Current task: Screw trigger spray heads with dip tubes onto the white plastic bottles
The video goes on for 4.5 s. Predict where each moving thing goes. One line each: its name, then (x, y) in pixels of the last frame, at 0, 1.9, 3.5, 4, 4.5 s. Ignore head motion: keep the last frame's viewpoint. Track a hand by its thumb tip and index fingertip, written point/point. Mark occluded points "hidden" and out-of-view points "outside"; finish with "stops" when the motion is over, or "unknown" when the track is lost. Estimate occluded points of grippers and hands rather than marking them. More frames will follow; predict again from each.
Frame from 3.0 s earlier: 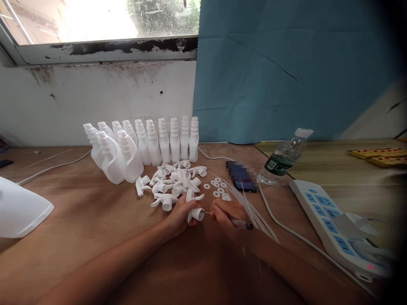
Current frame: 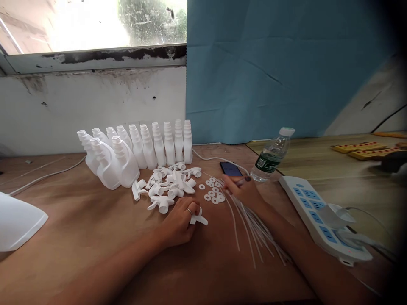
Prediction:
thin metal pick tool: hidden (244, 174) hidden (251, 187) (249, 154)
white plastic bottle: (18, 222) (7, 213) (190, 220) (182, 221) hidden
white trigger spray head: hidden hidden (224, 164) (237, 177) (276, 154)
left hand: (194, 220)/(202, 219) (42, 205)/outside (188, 202)/(196, 204) (179, 203)/(185, 205) unknown

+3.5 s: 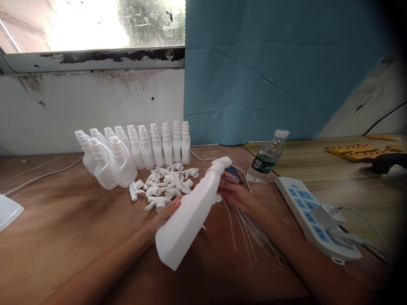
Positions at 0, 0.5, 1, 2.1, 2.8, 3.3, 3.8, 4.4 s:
white trigger spray head: (195, 223) (195, 223) (195, 223) (195, 223) (194, 211) (181, 199) (179, 194) (179, 194)
thin metal pick tool: hidden (246, 188) (245, 155) (255, 176) (240, 176) (236, 179) (234, 190) (231, 207)
white plastic bottle: (186, 220) (178, 221) hidden (93, 168) stops
white trigger spray head: (221, 165) (233, 178) (270, 155) (238, 164) (227, 169) (224, 168) (196, 211) (190, 209)
translucent dip tube: hidden hidden (238, 172) (242, 214) (247, 210) (244, 210) hidden hidden
left hand: (184, 202)/(193, 204) (176, 204)/(181, 205) unknown
right hand: (222, 180)/(219, 176) (231, 193)/(221, 184) (269, 162)/(259, 155) (239, 168)/(246, 177) (229, 174)/(227, 177) (225, 179)/(224, 172) unknown

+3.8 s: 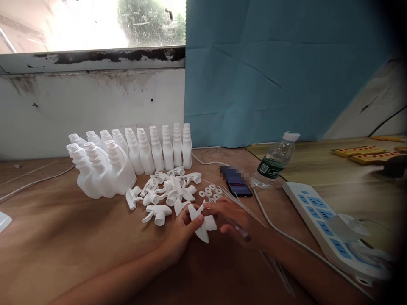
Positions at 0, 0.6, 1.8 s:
thin metal pick tool: (242, 199) (240, 220) (239, 255)
white trigger spray head: (200, 223) (193, 221) (192, 229)
left hand: (203, 214)/(199, 208) (196, 210)/(190, 209) (195, 219)/(198, 218)

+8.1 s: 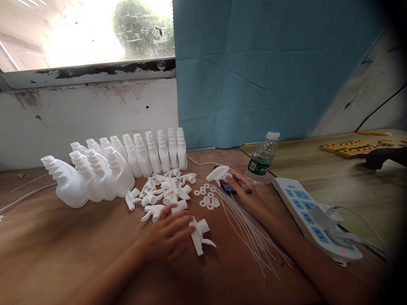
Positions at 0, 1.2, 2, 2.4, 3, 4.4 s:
thin metal pick tool: (239, 181) (224, 208) (214, 226) (218, 233) (228, 232) (229, 211)
white trigger spray head: (219, 174) (182, 217) (180, 215) (186, 215) (192, 220) (181, 211)
left hand: (185, 243)/(194, 233) (187, 222)/(182, 214) (187, 222)/(187, 206) (184, 220)/(188, 206) (189, 227)/(196, 212) (182, 218)/(183, 204)
right hand: (228, 177)/(225, 171) (214, 203)/(207, 197) (204, 226)/(200, 224) (206, 224)/(208, 234) (210, 221)/(219, 233) (213, 206)/(201, 202)

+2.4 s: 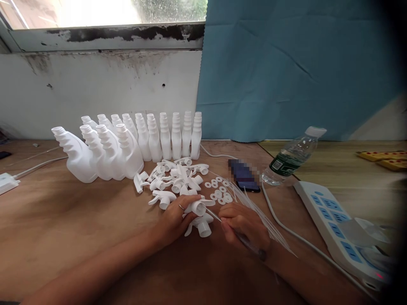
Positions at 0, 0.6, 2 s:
thin metal pick tool: (238, 234) (249, 234) (253, 212)
white trigger spray head: (197, 207) (205, 214) (193, 202)
left hand: (194, 212)/(201, 198) (200, 221)/(211, 207) (193, 210)/(196, 196)
right hand: (223, 221)/(225, 233) (228, 219)/(237, 234) (232, 204)/(220, 197)

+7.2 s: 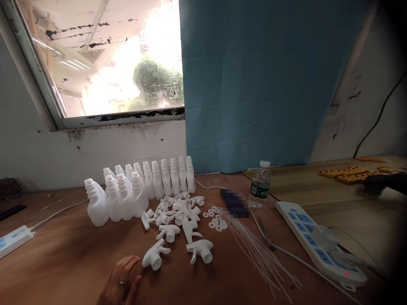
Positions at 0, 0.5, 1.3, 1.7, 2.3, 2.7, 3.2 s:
white trigger spray head: (201, 249) (201, 249) (204, 241) (206, 238) (199, 231) stops
left hand: (138, 278)/(139, 259) (136, 281)/(141, 264) (208, 252)/(217, 242) (208, 244)/(212, 230) (202, 236)/(201, 221) stops

